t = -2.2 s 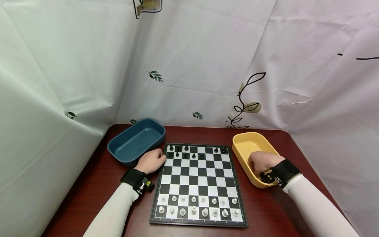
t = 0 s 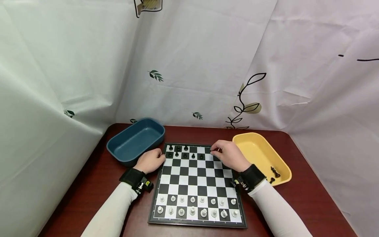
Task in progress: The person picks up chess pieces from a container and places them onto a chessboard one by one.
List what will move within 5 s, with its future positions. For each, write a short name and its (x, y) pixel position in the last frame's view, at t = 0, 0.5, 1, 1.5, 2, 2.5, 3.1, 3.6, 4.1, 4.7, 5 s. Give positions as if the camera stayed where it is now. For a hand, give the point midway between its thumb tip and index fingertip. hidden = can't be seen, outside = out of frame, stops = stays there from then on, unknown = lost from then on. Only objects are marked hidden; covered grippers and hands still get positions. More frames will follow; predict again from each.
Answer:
black pawn: (217, 151) (212, 155) (211, 156) stops
right hand: (212, 153) (210, 157) (210, 158) (209, 157) (209, 156) (215, 151) (241, 142) (256, 147) (269, 162) (273, 165) (271, 165)

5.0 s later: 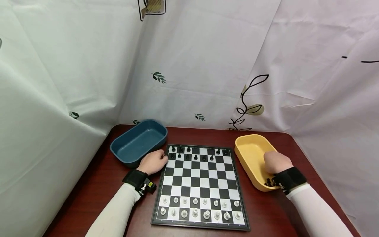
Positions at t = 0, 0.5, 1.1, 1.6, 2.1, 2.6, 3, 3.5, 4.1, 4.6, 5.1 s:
tall black chess king: hidden hidden (263, 161) (250, 149) (236, 141) (219, 144) (212, 146) (207, 148) (205, 149) (203, 149) (199, 149)
right hand: (274, 167) (272, 164) (262, 158) (250, 147) (234, 143) (219, 142) (211, 145) (207, 146) (205, 147) (203, 148) (199, 148)

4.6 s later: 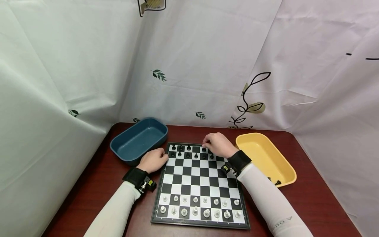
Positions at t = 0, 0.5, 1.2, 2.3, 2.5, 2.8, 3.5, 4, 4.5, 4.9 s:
right hand: (204, 147) (199, 147) (196, 145) (243, 137) (252, 140) (259, 146) (258, 165) (258, 164) (260, 172) (265, 177)

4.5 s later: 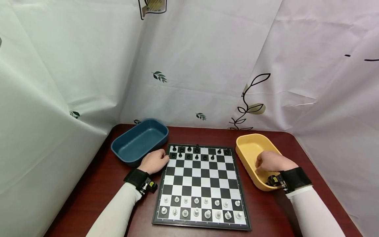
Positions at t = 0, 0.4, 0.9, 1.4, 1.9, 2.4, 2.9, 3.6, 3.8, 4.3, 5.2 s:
black chess queen: hidden hidden hidden hidden hidden (260, 166) (252, 149) (232, 141) (225, 142) (213, 146) (205, 150)
right hand: (261, 173) (266, 178) (271, 182) (271, 182) (267, 179) (260, 163) (253, 148) (235, 141) (227, 141) (211, 145) (204, 148)

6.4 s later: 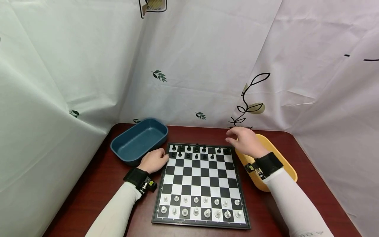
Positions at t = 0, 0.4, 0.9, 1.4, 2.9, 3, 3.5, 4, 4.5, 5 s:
black pawn: hidden hidden hidden hidden hidden hidden (264, 162) (262, 160) (262, 153) (256, 145)
right hand: (228, 137) (248, 141) (262, 160) (266, 177) (278, 183) (277, 181) (265, 168) (263, 166) (260, 159) (252, 149)

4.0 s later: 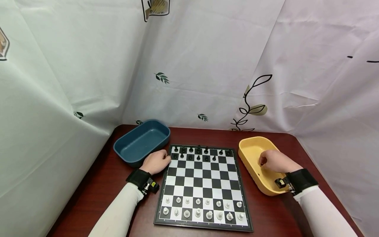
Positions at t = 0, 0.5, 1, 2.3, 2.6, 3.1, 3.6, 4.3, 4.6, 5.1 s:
black pawn: (264, 161) (264, 155) (258, 146) (229, 146) (224, 153) (223, 158) stops
right hand: (265, 167) (262, 160) (254, 150) (226, 146) (224, 153) (223, 158) (223, 159) (227, 154) (236, 150) (248, 148)

